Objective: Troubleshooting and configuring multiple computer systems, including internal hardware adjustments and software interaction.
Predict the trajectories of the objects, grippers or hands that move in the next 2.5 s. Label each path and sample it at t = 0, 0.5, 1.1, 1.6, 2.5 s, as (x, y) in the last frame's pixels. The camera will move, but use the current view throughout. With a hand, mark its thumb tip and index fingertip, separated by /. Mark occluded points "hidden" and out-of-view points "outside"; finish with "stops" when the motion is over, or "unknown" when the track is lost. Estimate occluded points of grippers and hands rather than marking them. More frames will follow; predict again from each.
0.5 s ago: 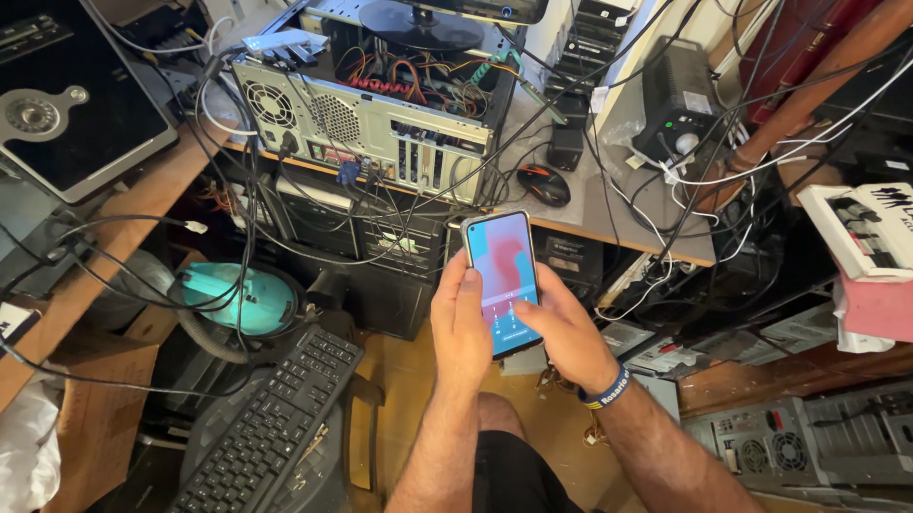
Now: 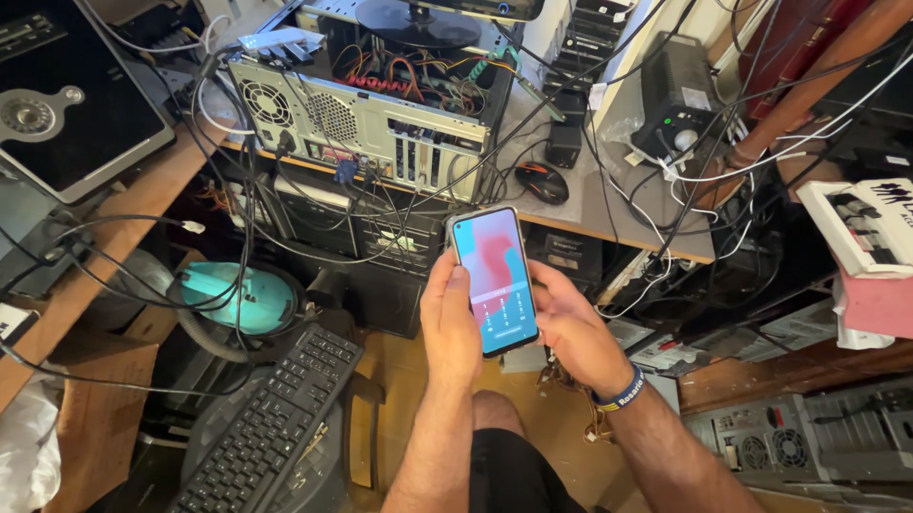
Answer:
right hand: (535, 319)/(516, 267) (533, 328)/(512, 286) (527, 325)/(512, 275) (528, 340)/(509, 277) (531, 338)/(512, 275)

